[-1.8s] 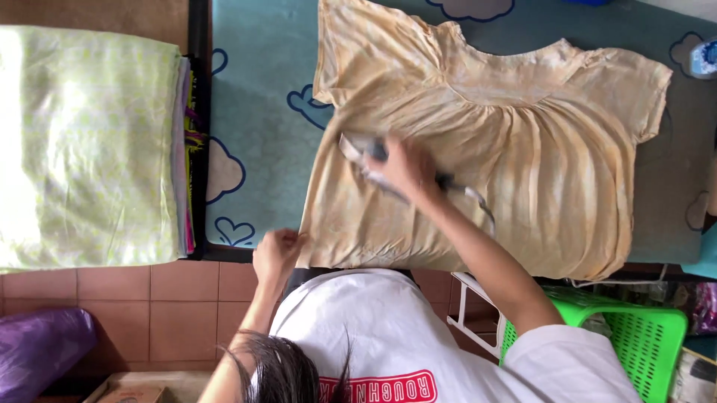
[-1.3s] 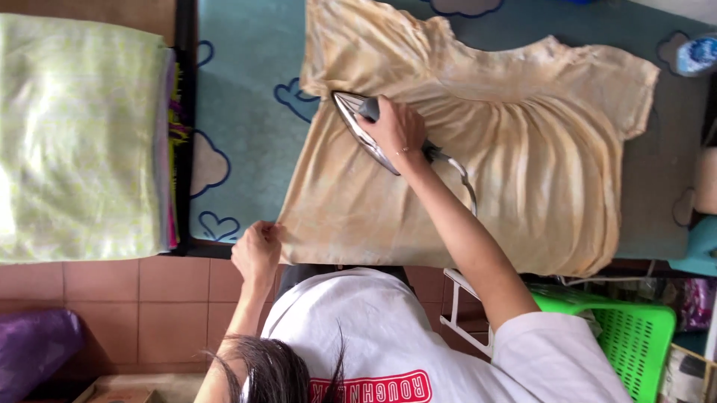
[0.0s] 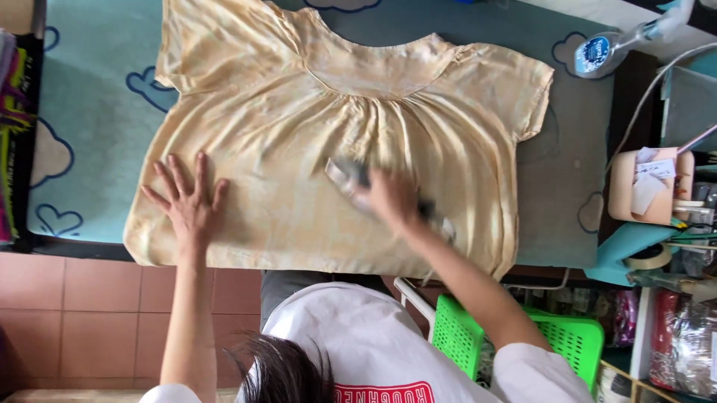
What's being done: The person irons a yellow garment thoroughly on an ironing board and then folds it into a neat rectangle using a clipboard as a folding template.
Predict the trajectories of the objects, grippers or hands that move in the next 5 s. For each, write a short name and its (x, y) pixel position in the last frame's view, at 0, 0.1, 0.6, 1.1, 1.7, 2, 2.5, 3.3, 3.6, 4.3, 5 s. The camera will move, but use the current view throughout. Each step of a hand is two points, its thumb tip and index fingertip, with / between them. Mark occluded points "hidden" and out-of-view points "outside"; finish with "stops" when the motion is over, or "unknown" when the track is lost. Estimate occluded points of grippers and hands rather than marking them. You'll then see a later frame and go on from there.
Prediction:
grey and silver clothes iron: (372, 190) (385, 155) (335, 229) (274, 210) (409, 228) (463, 205) (477, 154) (497, 211) (468, 219) (546, 178) (542, 195)
pale yellow patterned dress: (342, 151) (342, 151) (342, 151) (342, 151) (342, 151) (342, 151) (342, 151) (342, 151) (333, 136) (338, 147) (338, 147)
left hand: (228, 181)/(202, 152) (228, 184)/(202, 156) (212, 211)/(179, 192) (151, 233)/(140, 209) (315, 220)/(320, 203) (358, 211)/(358, 184) (361, 206)/(351, 174) (444, 162)/(455, 153) (484, 173)/(491, 162) (501, 148)/(500, 147) (449, 211)/(459, 185)
right hand: (351, 192)/(369, 183) (367, 147)/(387, 138) (314, 237)/(330, 227) (257, 200)/(279, 189) (407, 207)/(421, 220) (465, 182)/(477, 190) (469, 127)/(485, 134) (481, 194)/(493, 200) (433, 215)/(447, 220) (529, 162)/(538, 175) (528, 179)/(538, 191)

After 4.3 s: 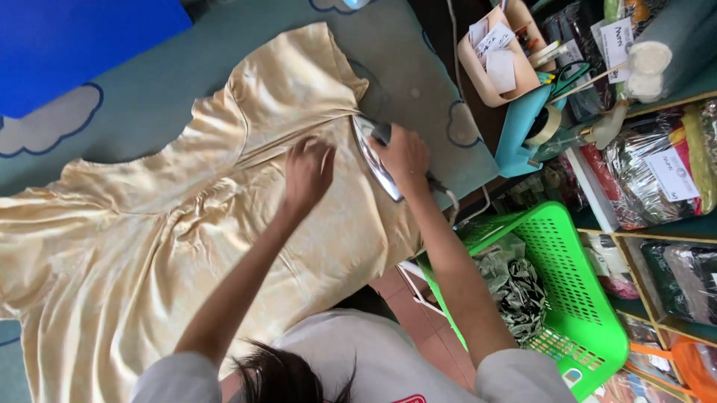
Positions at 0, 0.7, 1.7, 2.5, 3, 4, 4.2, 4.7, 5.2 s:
grey and silver clothes iron: (383, 154) (390, 172) (433, 99) stops
pale yellow patterned dress: (207, 224) (207, 224) (207, 224) (232, 248) (243, 240) (251, 275) (257, 276) (217, 255) (206, 235)
left hand: (332, 149)/(332, 147) (331, 236)/(322, 208) (217, 267)/(223, 256) (31, 252)/(37, 259) (109, 211)/(44, 217) (117, 267)/(65, 282) (134, 276)/(127, 300) outside outside
right hand: (368, 140)/(388, 143) (378, 157)/(399, 157) (428, 110)/(435, 118) (320, 94)/(318, 78) (270, 93)/(302, 64) (319, 173)/(356, 129) (329, 170)/(350, 160) (279, 91)/(286, 71) (240, 50)/(257, 33)

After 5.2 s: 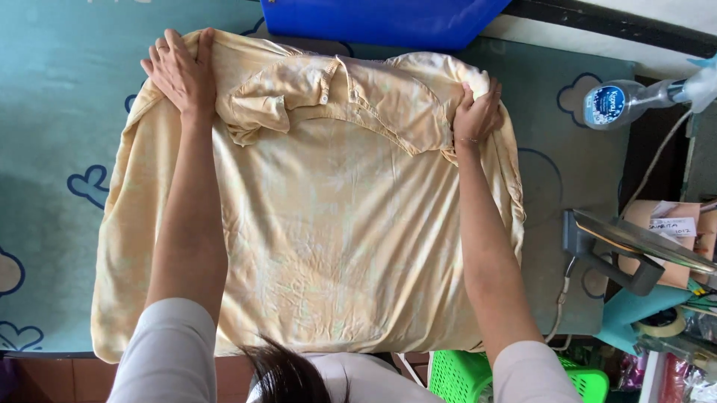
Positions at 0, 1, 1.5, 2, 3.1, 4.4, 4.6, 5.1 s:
grey and silver clothes iron: (622, 247) (622, 247) (622, 247) (622, 247) (528, 275) (487, 280) (501, 222) (440, 298)
pale yellow patterned dress: (314, 201) (307, 190) (308, 200) (308, 196) (326, 214) stops
left hand: (210, 26)/(183, 48) (386, 298)/(394, 272) (392, 314)/(398, 286) (391, 334)/(402, 311) (381, 294)/(371, 263) (380, 295)/(370, 270) (375, 295)/(366, 271) (364, 291)/(354, 269)
right hand: (468, 79)/(491, 75) (515, 274)/(521, 275) (504, 290)/(509, 289) (532, 282)/(531, 284) (527, 248)/(545, 254) (479, 269)/(492, 274) (503, 200)/(514, 206) (427, 299)/(439, 298)

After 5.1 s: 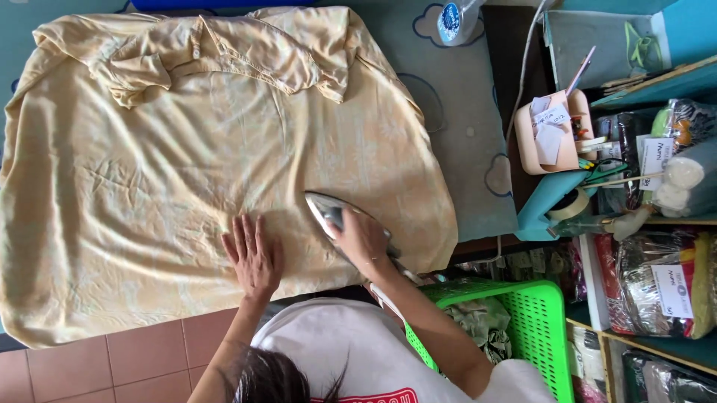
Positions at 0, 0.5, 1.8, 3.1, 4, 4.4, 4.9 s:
grey and silver clothes iron: (345, 225) (358, 181) (195, 243) (410, 143) (172, 164) (108, 210) (105, 231)
left hand: (277, 239)/(260, 217) (211, 241)/(179, 225) (93, 235)/(74, 227) (193, 219)/(158, 201) (41, 269)/outside (62, 256)/(6, 239) (48, 189)/(41, 189)
right hand: (328, 225)/(345, 225) (349, 164)/(367, 169) (170, 234)/(198, 237) (406, 115)/(423, 121) (136, 151)/(159, 140) (69, 212)/(95, 200) (48, 221)/(96, 214)

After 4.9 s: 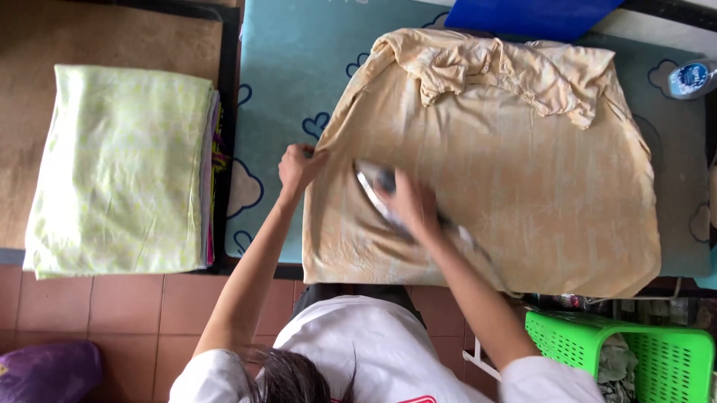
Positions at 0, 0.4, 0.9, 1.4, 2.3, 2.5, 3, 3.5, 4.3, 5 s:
grey and silver clothes iron: (392, 199) (385, 160) (353, 222) (326, 186) (634, 210) (680, 216) (606, 169) (619, 198) outside outside
pale yellow patterned dress: (482, 170) (476, 166) (468, 165) (472, 174) (463, 168) stops
left hand: (333, 155)/(318, 153) (313, 141)/(308, 140) (300, 245)/(296, 249) (296, 239)/(293, 244) (480, 224)/(468, 198) (495, 222)/(476, 197) (503, 225)/(492, 199) (502, 225)/(490, 196) (509, 225)/(489, 197) (438, 214)/(414, 193)
right hand: (373, 183)/(393, 184) (369, 152)/(394, 156) (343, 229)/(363, 222) (311, 172)/(328, 168) (608, 189)/(620, 199) (649, 193)/(662, 204) (550, 151)/(557, 150) (554, 183)/(561, 184) (662, 217)/(670, 229) (707, 183)/(710, 192)

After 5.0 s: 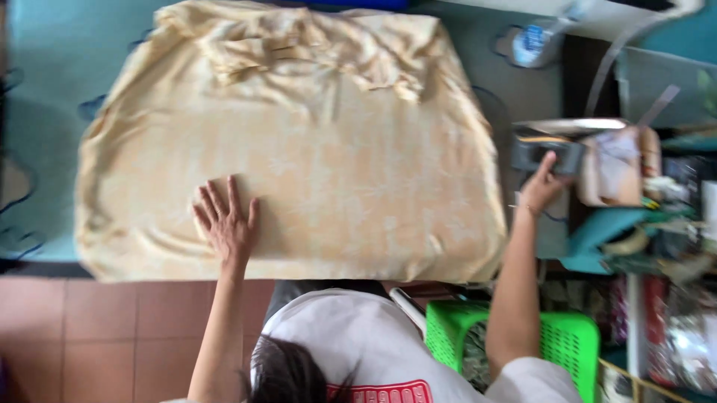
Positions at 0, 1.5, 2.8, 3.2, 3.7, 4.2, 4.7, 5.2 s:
grey and silver clothes iron: (555, 147) (546, 151) (546, 151) (546, 151) (546, 151) (566, 140) (415, 200) (493, 173)
pale yellow patterned dress: (291, 151) (291, 151) (286, 159) (273, 144) (280, 159) (310, 152) stops
left hand: (257, 200)/(230, 178) (136, 174)/(123, 169) (79, 60)/(77, 59) (255, 168)/(253, 139) (324, 230)/(319, 199) (320, 187)/(292, 169) stops
right hand: (551, 154)/(561, 164) (446, 184)/(454, 172) (475, 97)/(478, 89) (474, 212)/(490, 206) (504, 241)/(512, 242) (560, 147)/(576, 149) (399, 195)/(412, 192) (488, 151)/(502, 156)

